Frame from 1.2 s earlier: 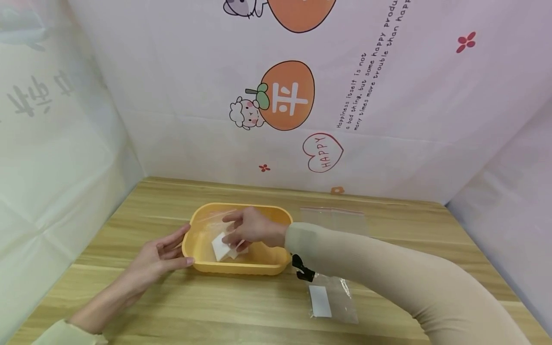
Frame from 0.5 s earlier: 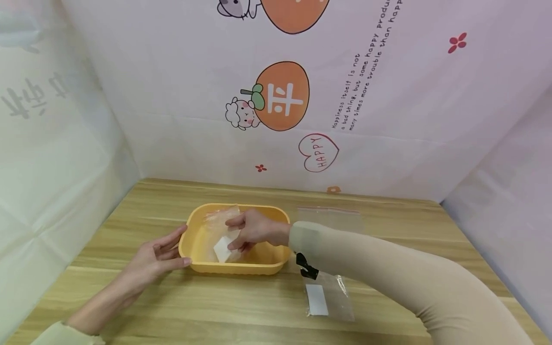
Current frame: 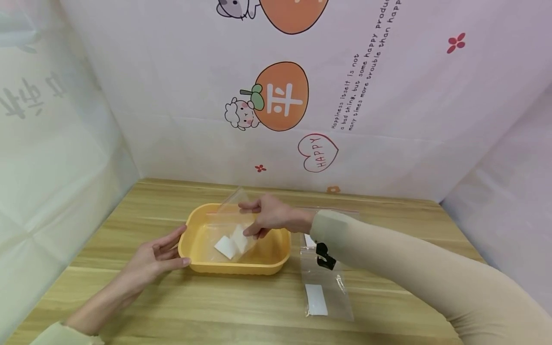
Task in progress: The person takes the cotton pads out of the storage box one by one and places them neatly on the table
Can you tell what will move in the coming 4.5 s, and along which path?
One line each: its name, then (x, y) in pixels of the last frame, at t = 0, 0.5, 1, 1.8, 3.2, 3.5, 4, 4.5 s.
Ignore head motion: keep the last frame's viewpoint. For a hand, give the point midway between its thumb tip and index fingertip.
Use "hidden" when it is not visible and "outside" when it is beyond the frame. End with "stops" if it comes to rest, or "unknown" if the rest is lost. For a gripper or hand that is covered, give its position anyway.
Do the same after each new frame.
clear zip bag with white cotton pad: (236, 225) (262, 204) (312, 218) (362, 284) (362, 291) stops
right hand: (246, 220) (271, 197) (325, 209) (377, 272) (381, 288) (381, 290) (380, 280) (331, 241)

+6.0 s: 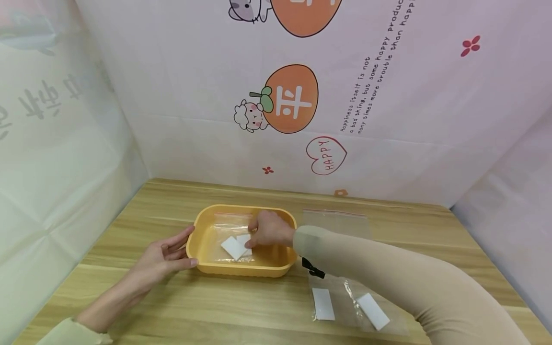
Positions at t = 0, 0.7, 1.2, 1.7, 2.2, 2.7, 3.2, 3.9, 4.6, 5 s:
clear zip bag with white cotton pad: (232, 241) (232, 238) (223, 241) (227, 240) (237, 236) (247, 232) (270, 224) (329, 236) (397, 275) (411, 291)
right hand: (252, 240) (249, 230) (236, 234) (235, 234) (246, 229) (254, 220) (276, 210) (337, 220) (407, 257) (423, 275)

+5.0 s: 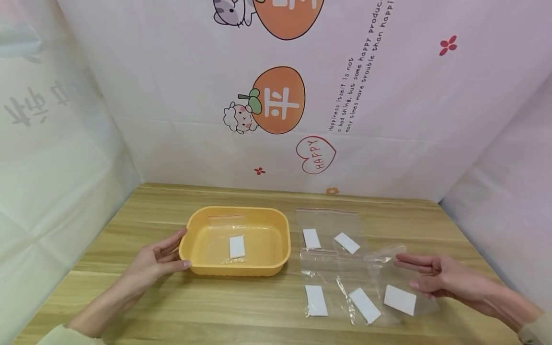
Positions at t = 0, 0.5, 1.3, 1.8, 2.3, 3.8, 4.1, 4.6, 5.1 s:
clear zip bag with white cotton pad: (399, 285) (406, 290) (404, 292) (405, 292) (407, 294) (400, 298) stops
clear zip bag with white cotton pad: (231, 241) (231, 241) (231, 241) (231, 241) (231, 241) (231, 241) (225, 238) (224, 241) (218, 239)
right hand: (411, 269) (417, 280) (416, 285) (419, 283) (418, 285) (247, 236) (248, 243) (245, 246) (235, 235)

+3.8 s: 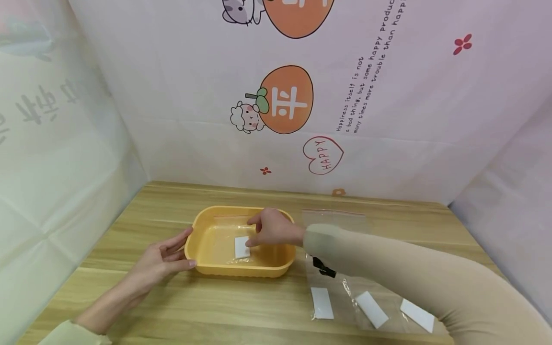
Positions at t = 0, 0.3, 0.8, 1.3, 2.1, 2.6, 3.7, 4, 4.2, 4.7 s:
clear zip bag with white cotton pad: (237, 241) (237, 241) (234, 245) (229, 243) (237, 238) (248, 231) (362, 218) (373, 229) (377, 233) (384, 237)
right hand: (253, 236) (253, 244) (251, 246) (240, 236) (243, 229) (255, 217) (369, 202) (380, 214) (383, 219) (395, 228)

